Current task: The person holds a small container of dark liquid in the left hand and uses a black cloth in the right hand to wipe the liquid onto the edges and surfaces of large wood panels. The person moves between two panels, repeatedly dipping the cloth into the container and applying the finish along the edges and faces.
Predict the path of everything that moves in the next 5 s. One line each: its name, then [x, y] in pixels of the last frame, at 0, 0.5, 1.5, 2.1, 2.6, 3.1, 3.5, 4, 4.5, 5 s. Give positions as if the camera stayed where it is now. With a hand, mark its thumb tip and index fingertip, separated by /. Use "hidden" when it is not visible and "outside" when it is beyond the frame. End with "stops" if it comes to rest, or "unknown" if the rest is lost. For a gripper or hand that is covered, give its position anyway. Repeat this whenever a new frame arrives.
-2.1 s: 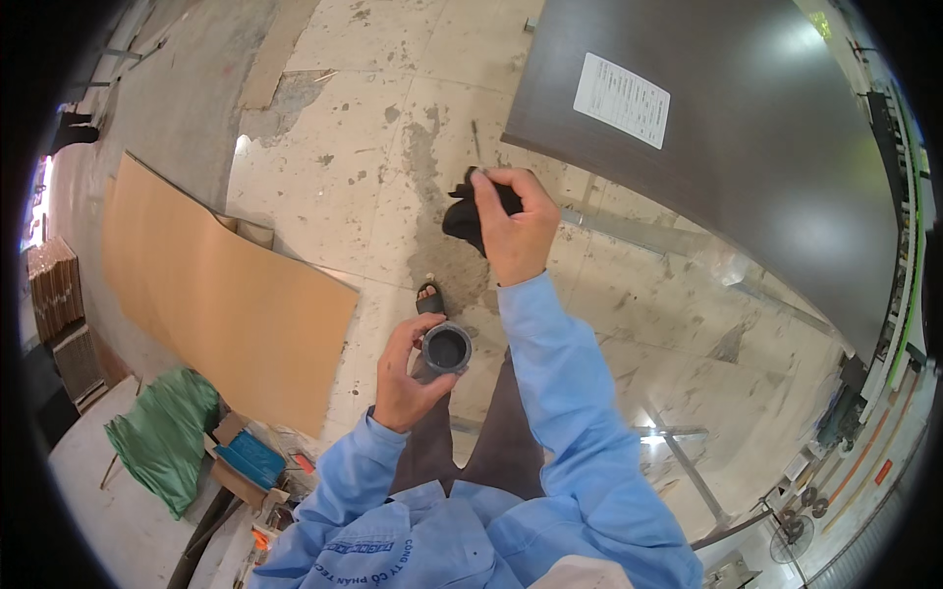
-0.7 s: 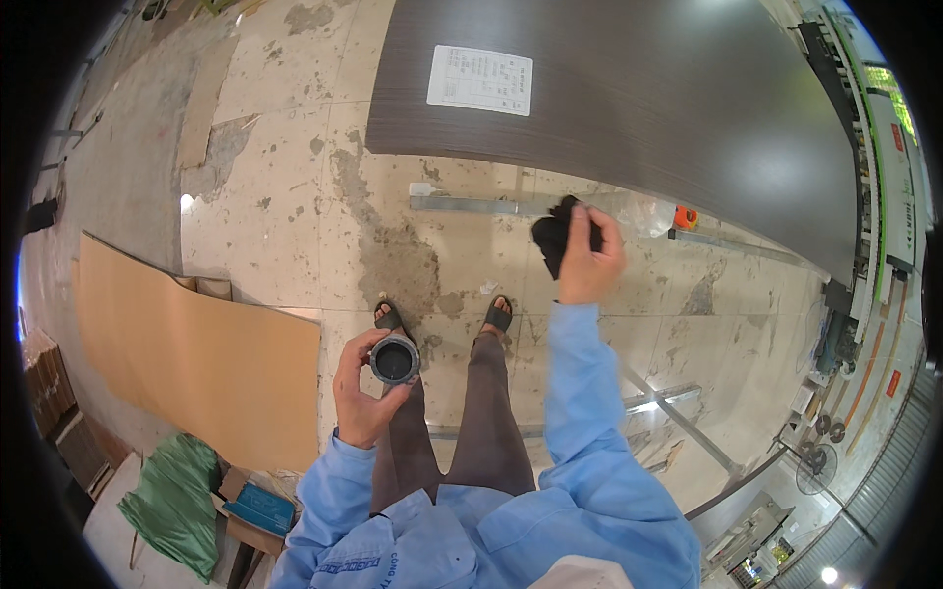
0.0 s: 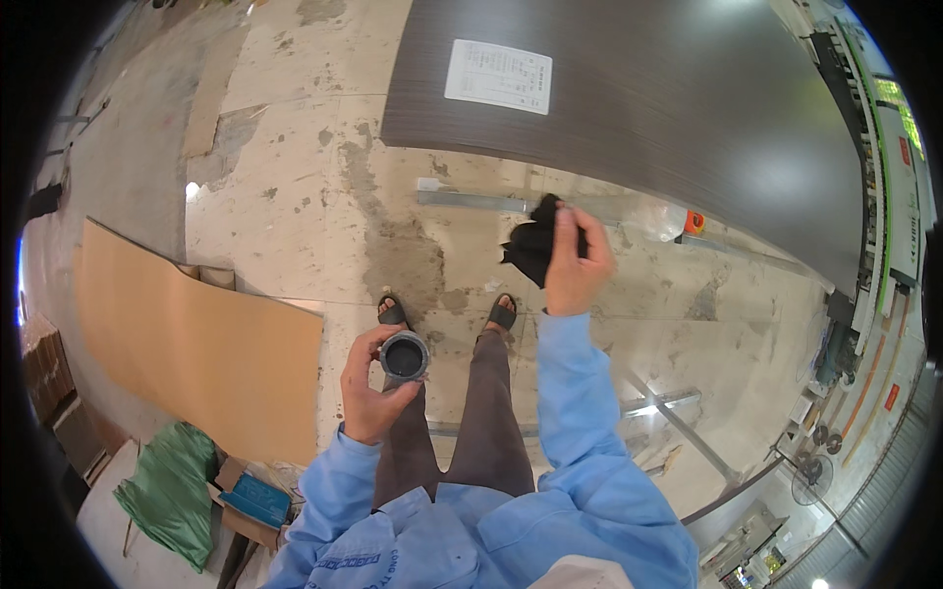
small jar of dark liquid: [404, 356] [395, 361] [315, 339] [155, 148] [166, 9] hidden hidden hidden hidden hidden
black cloth: [533, 243] [484, 231] [432, 288] [156, 61] hidden hidden hidden hidden hidden hidden
thin touch-up brush: [523, 179] [519, 177] [415, 221] [139, 66] hidden hidden hidden hidden hidden hidden
left hand: [417, 376]/[393, 330] [410, 378]/[385, 334] [333, 361]/[295, 319] [168, 178]/[140, 131] [170, 24]/outside unknown
right hand: [568, 214]/[567, 211] [492, 194]/[493, 191] [423, 241]/[429, 243] [160, 47]/[157, 33] unknown

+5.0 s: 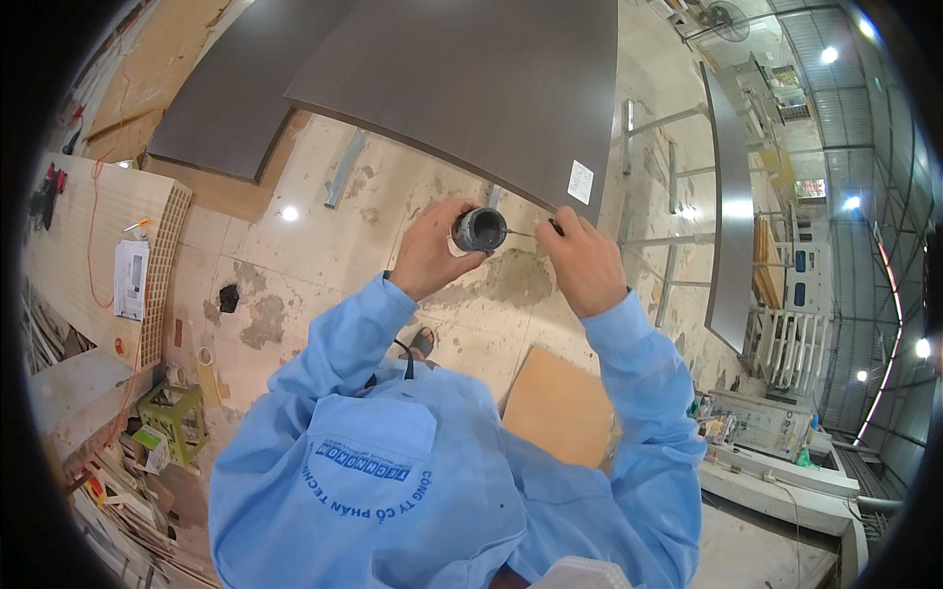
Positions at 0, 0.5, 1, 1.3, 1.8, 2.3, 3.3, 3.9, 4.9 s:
small jar of dark liquid: [480, 230] [494, 249] [489, 292] [486, 299] [487, 302] [488, 303] [473, 305] [464, 306] [448, 306]
black cloth: [556, 227] [568, 303] [559, 258] [554, 252] [559, 256] [557, 255] [537, 238] [536, 246] [557, 229]
thin touch-up brush: [520, 234] [560, 273] [577, 239] [570, 237] [579, 235] [575, 236] hidden hidden hidden
left hand: [481, 252]/[479, 206] [495, 271]/[496, 232] [489, 309]/[493, 275] [484, 316]/[491, 283] [487, 319]/[491, 284] [489, 321]/[491, 286] [473, 322]/[475, 287] [465, 323]/[465, 288] [453, 324]/[450, 288]
right hand: [552, 246]/[546, 235] [572, 289]/[575, 285] [572, 251]/[574, 249] [568, 245]/[569, 244] [572, 248]/[575, 246] [571, 248]/[573, 247] [545, 233]/[548, 231] [547, 235]/[551, 234] [561, 226]/[565, 223]

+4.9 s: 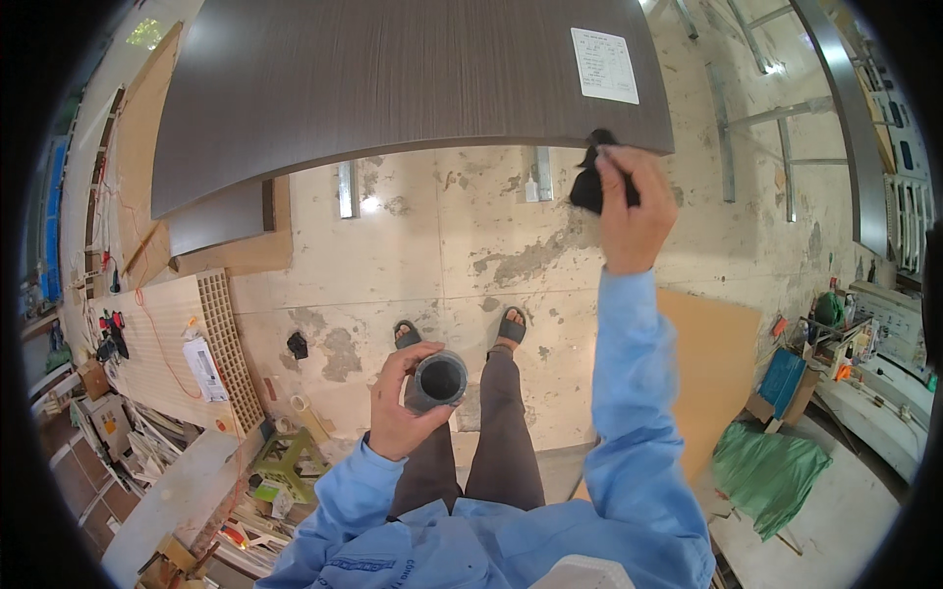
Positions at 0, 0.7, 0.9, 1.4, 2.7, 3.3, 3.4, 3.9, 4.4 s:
small jar of dark liquid: [438, 380] [433, 383] [435, 386] [429, 388] [432, 386] [423, 389] [420, 390] [401, 391] [378, 391]
black cloth: [595, 177] [575, 235] [614, 213] [602, 204] [516, 206] [475, 205] [459, 212] [464, 218] [438, 213]
thin touch-up brush: hidden hidden [647, 172] [630, 165] hidden hidden [462, 159] [458, 159] [454, 160]
left hand: [453, 402]/[432, 351] [447, 406]/[427, 356] [447, 406]/[427, 358] [445, 407]/[424, 359] [445, 408]/[425, 359] [438, 411]/[416, 360] [436, 411]/[413, 360] [417, 410]/[391, 365] [395, 410]/[368, 365]
right hand: [602, 167]/[607, 158] [586, 216]/[590, 206] [636, 190]/[639, 185] [621, 184]/[624, 179] [542, 179]/[546, 172] [490, 183]/[496, 175] [485, 184]/[491, 176] [473, 183]/[479, 176] [444, 182]/[450, 176]

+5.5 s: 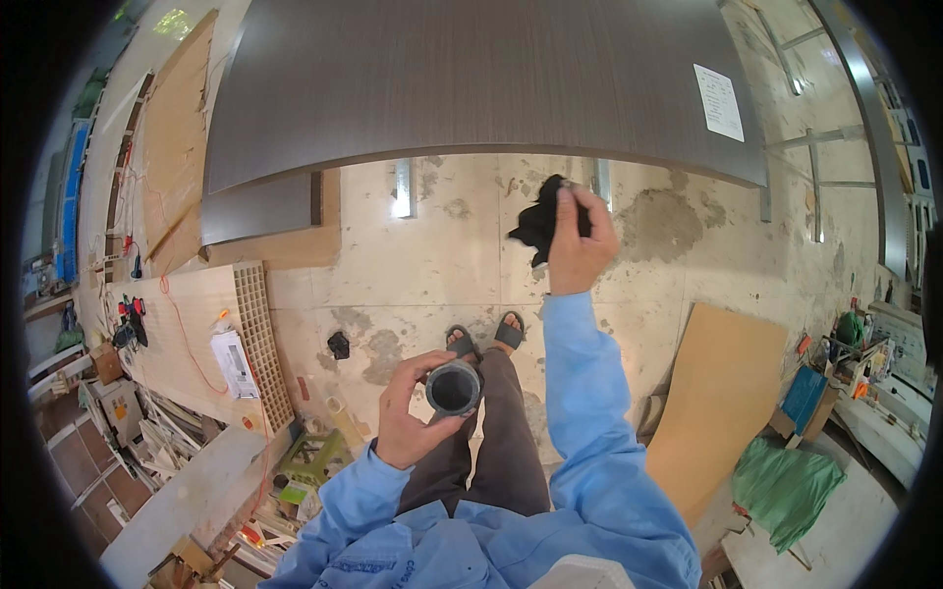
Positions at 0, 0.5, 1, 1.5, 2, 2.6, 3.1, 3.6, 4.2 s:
small jar of dark liquid: [452, 389] [434, 384] [382, 374] [371, 382] [366, 382] [366, 384] [361, 380] [355, 377] [353, 376]
black cloth: [539, 222] [504, 212] [443, 220] [407, 182] [482, 214] [467, 227] [452, 224] [397, 228] [428, 224]
thin touch-up brush: [567, 171] [506, 169] [445, 171] hidden hidden hidden [477, 171] [405, 174] hidden
left hand: [462, 412]/[444, 359] [447, 409]/[427, 357] [393, 399]/[383, 346] [384, 403]/[368, 352] [376, 404]/[362, 353] [377, 408]/[362, 356] [374, 405]/[358, 352] [366, 403]/[349, 349] [365, 398]/[345, 348]
right hand: [551, 190]/[555, 185] [519, 190]/[522, 183] [469, 193]/[473, 187] [429, 171]/[436, 167] [495, 191]/[500, 187] [490, 189]/[497, 185] [465, 195]/[471, 191] [415, 199]/[420, 193] [430, 193]/[435, 186]

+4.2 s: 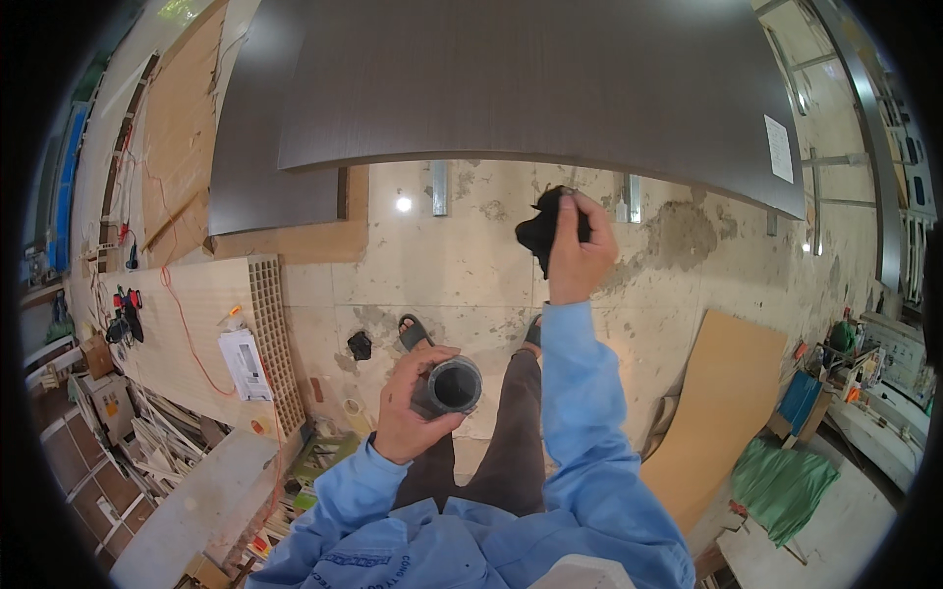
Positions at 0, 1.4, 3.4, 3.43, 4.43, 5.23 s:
small jar of dark liquid: [451, 386] [426, 381] [379, 358] [380, 357] [298, 336] [284, 346]
black cloth: [542, 230] [447, 238] [464, 218] [455, 219] [445, 224] [441, 219]
thin touch-up brush: hidden [456, 176] [468, 172] [468, 172] [477, 172] hidden
left hand: [462, 408]/[444, 356] [438, 404]/[417, 356] [387, 382]/[371, 327] [389, 382]/[373, 326] [306, 361]/[300, 307] [290, 371]/[283, 320]
right hand: [548, 200]/[551, 193] [480, 204]/[485, 198] [499, 195]/[505, 190] [487, 194]/[492, 188] [462, 195]/[471, 195] [458, 196]/[462, 193]

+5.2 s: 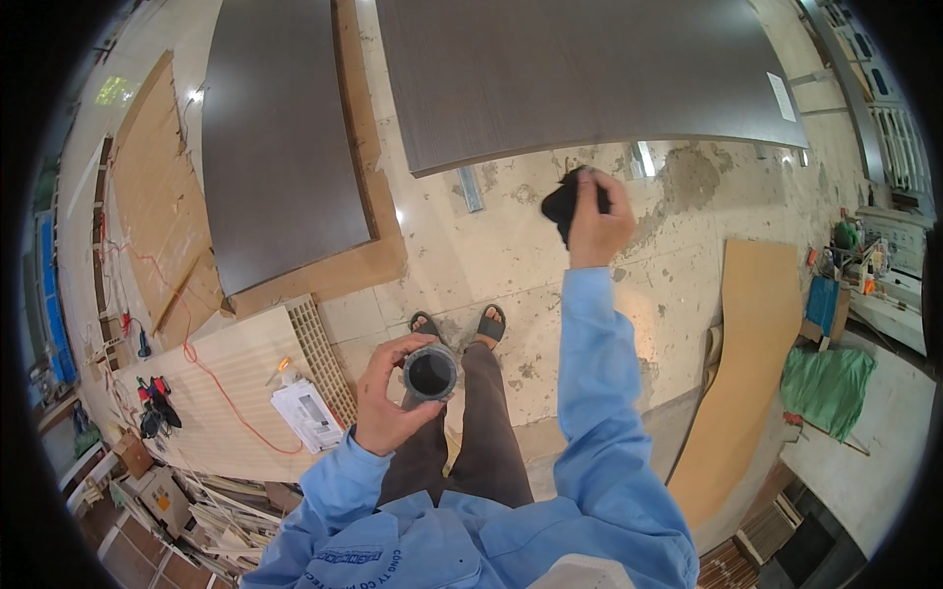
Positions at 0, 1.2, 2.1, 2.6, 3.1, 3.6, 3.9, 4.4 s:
small jar of dark liquid: [430, 373] [399, 372] [385, 379] [389, 379] [390, 378] [393, 376] stops
black cloth: [564, 203] [466, 232] [439, 249] [464, 231] [455, 246] [456, 243] [470, 242] [468, 244]
left hand: [442, 397]/[422, 345] [412, 393]/[389, 342] [400, 398]/[375, 349] stops
right hand: [577, 179]/[581, 176] [470, 205]/[475, 201] [472, 206]/[467, 200] [477, 201]/[474, 196] [483, 206]/[481, 200] [463, 210]/[464, 204] [475, 206]/[474, 199] [473, 203]/[473, 198]

